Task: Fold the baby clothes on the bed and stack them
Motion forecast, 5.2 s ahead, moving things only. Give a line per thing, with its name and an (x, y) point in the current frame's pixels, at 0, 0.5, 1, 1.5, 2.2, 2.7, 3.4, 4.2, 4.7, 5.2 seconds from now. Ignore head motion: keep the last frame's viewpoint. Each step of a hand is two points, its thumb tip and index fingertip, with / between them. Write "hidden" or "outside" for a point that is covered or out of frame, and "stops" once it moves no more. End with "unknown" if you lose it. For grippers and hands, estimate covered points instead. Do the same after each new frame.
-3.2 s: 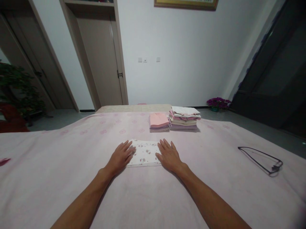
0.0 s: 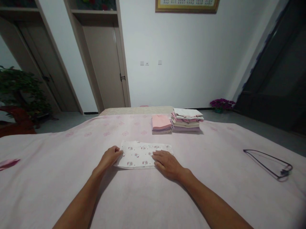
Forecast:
white baby garment with gray print: (142, 156) (149, 154) (157, 152) (159, 150) (159, 153) (157, 154) (159, 153) (154, 123) (159, 119) (160, 118)
right hand: (156, 163)/(152, 157) (157, 145)/(154, 145) (163, 151)/(160, 141) (164, 146)/(163, 138) (169, 151)/(163, 144) (168, 151)/(163, 145) (166, 151)/(172, 146) (159, 117)/(160, 115) (164, 112)/(165, 112) (164, 112)/(166, 112)

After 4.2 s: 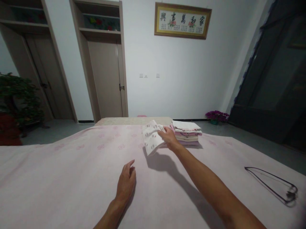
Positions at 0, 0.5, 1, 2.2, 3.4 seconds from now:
white baby garment with gray print: (153, 137) (158, 132) (158, 130) hidden (163, 133)
right hand: (158, 131)/(159, 129) (162, 125)/(163, 124) (162, 124)/(164, 124) unknown

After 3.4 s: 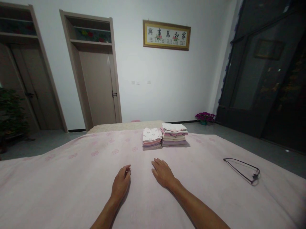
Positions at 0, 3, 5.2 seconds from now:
white baby garment with gray print: (152, 134) (140, 151) hidden
plain salmon-pink baby garment: (152, 142) (144, 165) (141, 155)
lavender baby garment: (152, 146) (145, 169) (136, 147)
left hand: (130, 172)/(131, 166) (126, 166)/(124, 159) unknown

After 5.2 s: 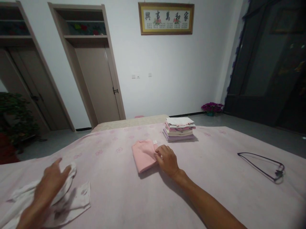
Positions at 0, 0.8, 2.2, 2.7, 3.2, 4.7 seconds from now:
plain salmon-pink baby garment: (145, 155) (149, 155) (150, 162) (99, 169) (69, 173) (60, 180)
lavender baby garment: (149, 169) (149, 169) (149, 169) (149, 169) (145, 156) (136, 163)
right hand: (156, 155)/(156, 155) (158, 158)/(157, 147) (161, 147)/(162, 141) (167, 141)/(167, 137) (154, 159)/(156, 152) (158, 162)/(155, 162)

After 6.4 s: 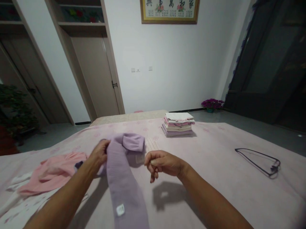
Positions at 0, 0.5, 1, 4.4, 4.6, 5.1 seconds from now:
cream striped baby garment: (151, 146) (146, 150) (146, 150) (65, 163) stops
right hand: (153, 166)/(147, 166) (161, 150)/(160, 149) (160, 152)/(159, 152) (180, 145)/(177, 141) (181, 138)/(179, 135) (178, 123)/(176, 121)

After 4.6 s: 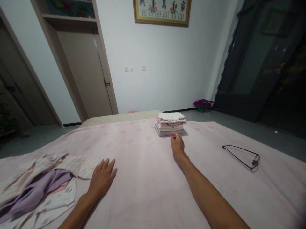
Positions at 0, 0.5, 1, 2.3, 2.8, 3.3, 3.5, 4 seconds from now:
white and pale pink baby garment: (172, 117) (171, 117) (158, 132) hidden hidden hidden (35, 170) (35, 170)
pink baby garment with dark print: (172, 123) (172, 123) (172, 123) (172, 123) (172, 123) (172, 123) (166, 119) (132, 117)
right hand: (173, 138)/(171, 134) (170, 123)/(168, 121) (153, 130)/(156, 129) (156, 136)/(158, 138) (161, 146)/(162, 148) (168, 130)/(166, 127) (166, 126)/(164, 122) (157, 125)/(154, 123)

